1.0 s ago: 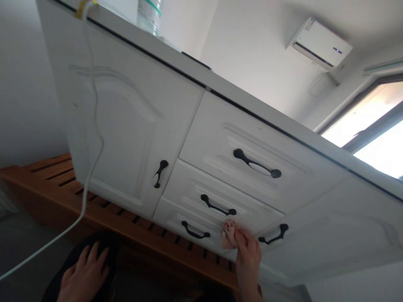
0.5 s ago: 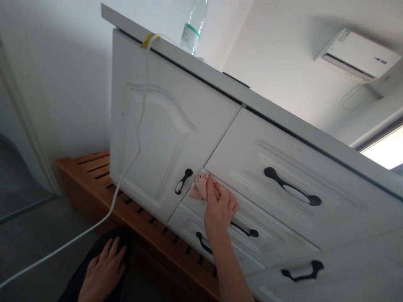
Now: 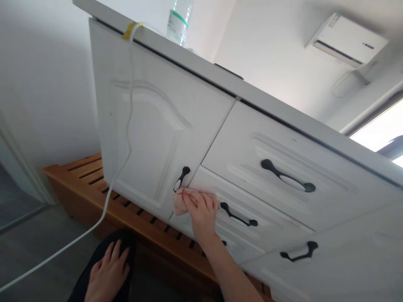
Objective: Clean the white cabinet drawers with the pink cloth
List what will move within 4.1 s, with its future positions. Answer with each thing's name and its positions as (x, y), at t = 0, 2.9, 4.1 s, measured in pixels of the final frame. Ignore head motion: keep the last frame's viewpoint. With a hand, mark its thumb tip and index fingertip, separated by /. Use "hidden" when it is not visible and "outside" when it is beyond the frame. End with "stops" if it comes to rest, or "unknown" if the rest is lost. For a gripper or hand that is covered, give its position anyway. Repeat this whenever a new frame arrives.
pink cloth: (185, 200) (257, 248) (208, 280)
white drawer with black handle: (192, 231) (192, 231) (201, 246)
left hand: (122, 264)/(126, 249) (123, 264)/(129, 250) (193, 279)/(206, 272)
right hand: (188, 201)/(184, 193) (262, 253)/(255, 242) (217, 289)/(208, 273)

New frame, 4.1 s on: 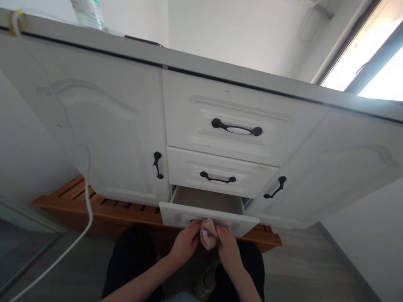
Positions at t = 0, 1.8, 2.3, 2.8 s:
pink cloth: (208, 234) (180, 224) (204, 212) (223, 202)
white drawer with black handle: (208, 216) (197, 249) stops
left hand: (196, 237)/(206, 229) (190, 301)/(198, 295) unknown
right hand: (217, 237)/(208, 229) (180, 218)/(179, 218) unknown

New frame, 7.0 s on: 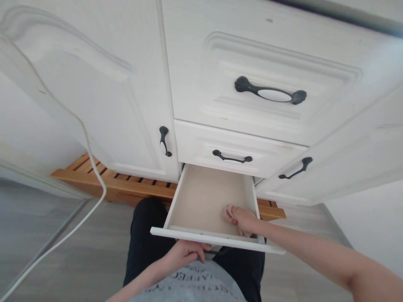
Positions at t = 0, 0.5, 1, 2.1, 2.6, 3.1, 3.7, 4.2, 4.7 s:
pink cloth: (229, 216) (206, 211) (173, 205) hidden (270, 212) (247, 183) (167, 173) (227, 185) (210, 194)
white drawer with black handle: (214, 226) (215, 229) (215, 229) (213, 225) (220, 187) (218, 180) stops
left hand: (197, 260)/(205, 266) (195, 262)/(204, 266) (197, 260)/(205, 265) (195, 256)/(204, 263) (210, 191)/(215, 192) (181, 207)/(187, 199) (153, 209)/(147, 202) stops

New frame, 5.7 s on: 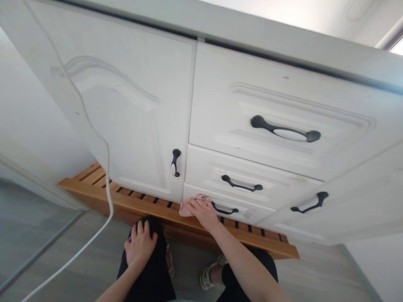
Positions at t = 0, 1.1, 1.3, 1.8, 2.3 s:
pink cloth: (188, 206) (217, 220) (224, 223) (239, 223) (245, 252)
left hand: (152, 231)/(147, 221) (154, 230)/(148, 221) (154, 230)/(147, 222) (154, 231)/(148, 223) (178, 250)/(182, 237)

